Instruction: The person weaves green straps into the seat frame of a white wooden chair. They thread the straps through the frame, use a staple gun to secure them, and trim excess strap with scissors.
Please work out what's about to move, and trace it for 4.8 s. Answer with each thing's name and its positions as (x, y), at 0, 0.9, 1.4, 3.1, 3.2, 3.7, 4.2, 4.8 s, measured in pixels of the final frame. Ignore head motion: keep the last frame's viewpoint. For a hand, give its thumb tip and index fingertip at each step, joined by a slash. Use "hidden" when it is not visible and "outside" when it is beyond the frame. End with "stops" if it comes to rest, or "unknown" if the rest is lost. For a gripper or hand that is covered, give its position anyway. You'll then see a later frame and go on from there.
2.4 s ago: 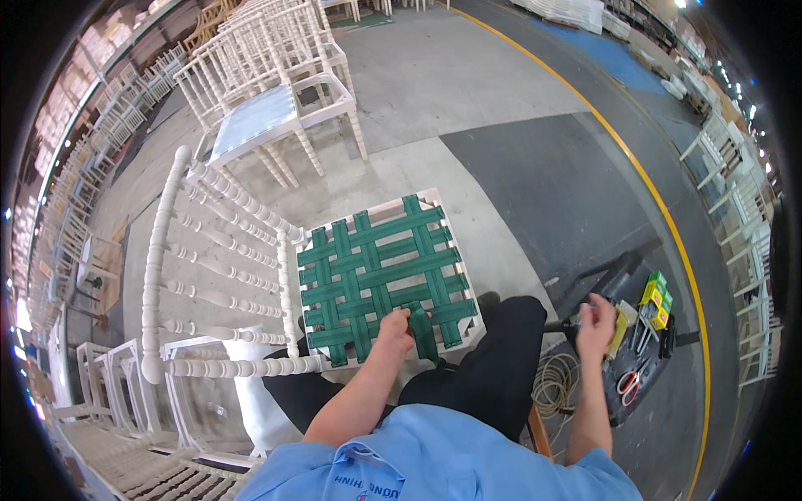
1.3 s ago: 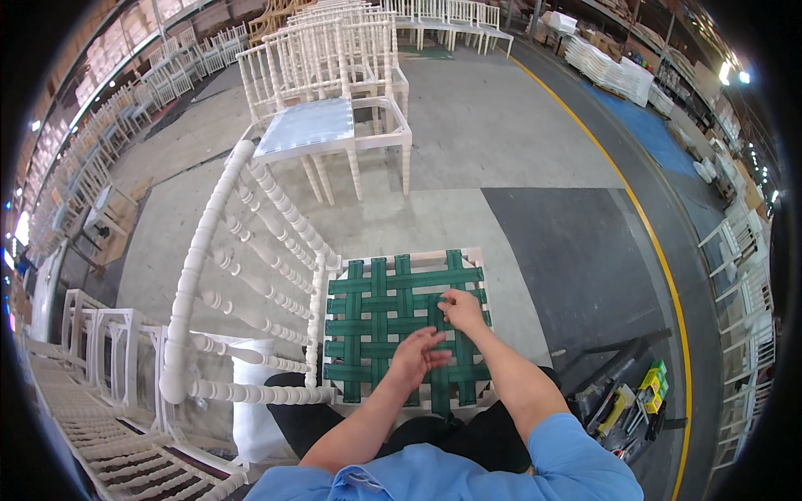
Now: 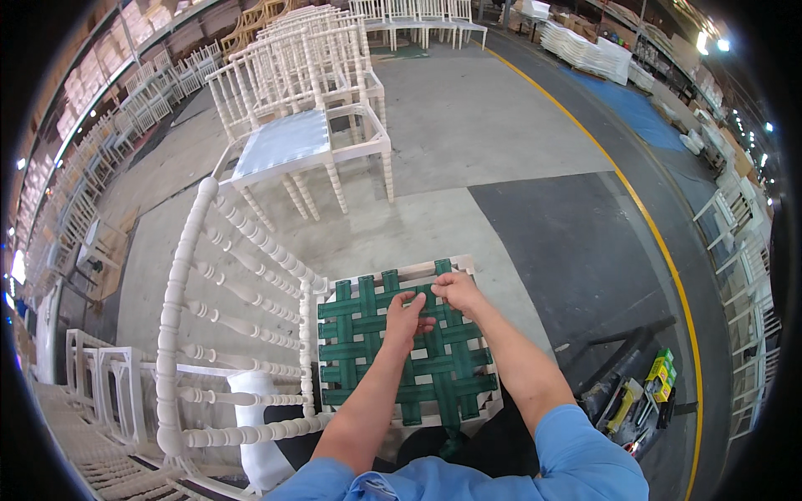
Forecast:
yellow pneumatic staple gun: (623, 401) (623, 401) (623, 401) (632, 407) (631, 406) (523, 298) (446, 283) (442, 285)
green webbing strap: (440, 366) (440, 359) (429, 353) (434, 353) (434, 351) (432, 348) stops
left hand: (420, 297)/(414, 294) (415, 290)/(416, 294) (418, 306)/(407, 290) (421, 294)/(414, 274) stops
right hand: (430, 288)/(430, 288) (431, 293)/(429, 286) (423, 279)/(423, 278) (621, 406)/(626, 407) (622, 405)/(627, 399) (505, 279)/(506, 279) (422, 264)/(428, 270) (420, 266)/(427, 272)

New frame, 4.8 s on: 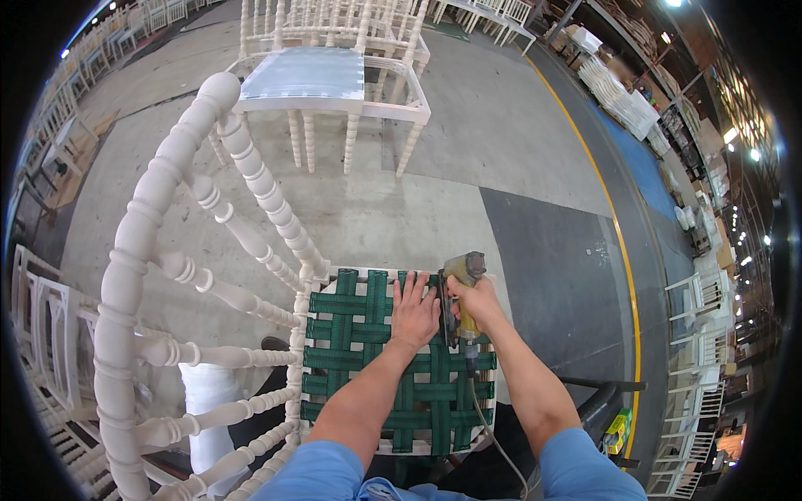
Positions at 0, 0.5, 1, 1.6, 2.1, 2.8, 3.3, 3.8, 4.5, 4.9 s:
yellow pneumatic staple gun: (462, 301) (554, 390) (590, 465) (512, 459) (513, 462) (514, 464) (521, 443) (512, 450) (598, 442) (593, 448)
green webbing strap: (440, 374) (462, 381) stops
strip of metal staples: hidden hidden (634, 485) (619, 468) outside hidden hidden hidden hidden hidden
left hand: (438, 300)/(435, 284) (451, 326)/(457, 331) (531, 481)/(539, 444) (479, 459)/(480, 430) (499, 466)/(489, 429) (502, 472)/(494, 435) (487, 458)/(486, 443) (476, 451)/(473, 436) (409, 416)/(409, 405) (411, 298)/(407, 286)
right hand: (449, 276)/(450, 282) (546, 368)/(519, 363) (580, 415)/(543, 418) (586, 454)/(588, 452) (526, 461)/(529, 451) (505, 418)/(493, 417) (523, 380)/(498, 392) (490, 416)/(473, 408) (583, 428)/(588, 427) (596, 442)/(602, 443)

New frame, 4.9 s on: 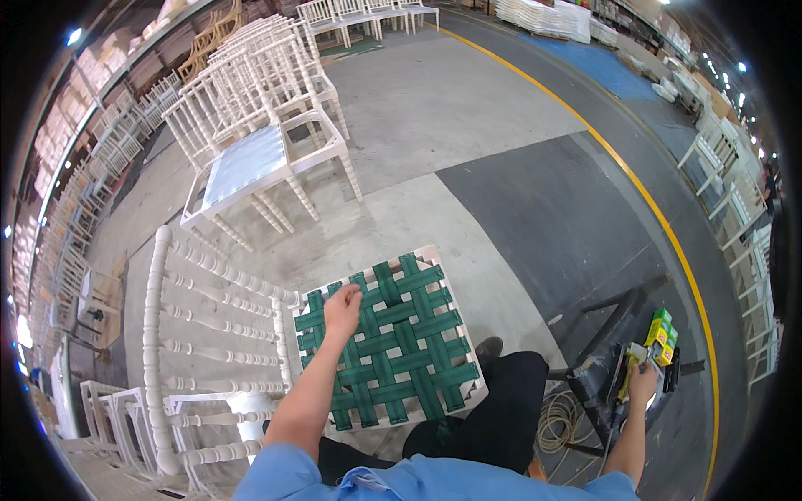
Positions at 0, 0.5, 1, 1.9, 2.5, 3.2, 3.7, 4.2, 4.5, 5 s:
yellow pneumatic staple gun: (632, 371) (621, 362) (621, 362) (621, 362) (621, 362) (632, 368) (537, 325) (382, 273) (379, 276) (373, 278)
left hand: (361, 294)/(358, 286) (381, 269)/(379, 271) (382, 270)/(380, 266) (398, 290)/(383, 268) (395, 292)/(381, 270) (392, 289)/(378, 267) (395, 289)/(380, 268) (400, 289)/(386, 267) stops
right hand: (637, 362)/(647, 361) (497, 296)/(496, 289) (391, 266)/(392, 263) (392, 266)/(394, 262) (458, 255)/(458, 251) (627, 370)/(632, 363) (555, 304)/(558, 305) (385, 257)/(395, 261) (384, 261)/(394, 265) (379, 263)/(387, 267)

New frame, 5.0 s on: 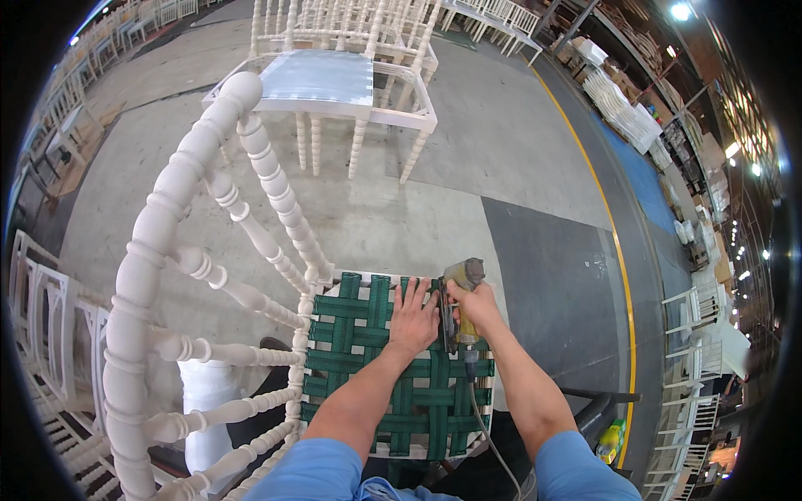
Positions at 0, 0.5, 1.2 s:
yellow pneumatic staple gun: (462, 306) (458, 309) (487, 320)
right hand: (447, 279)/(449, 287) (443, 282)/(447, 289) (474, 292)/(474, 297)

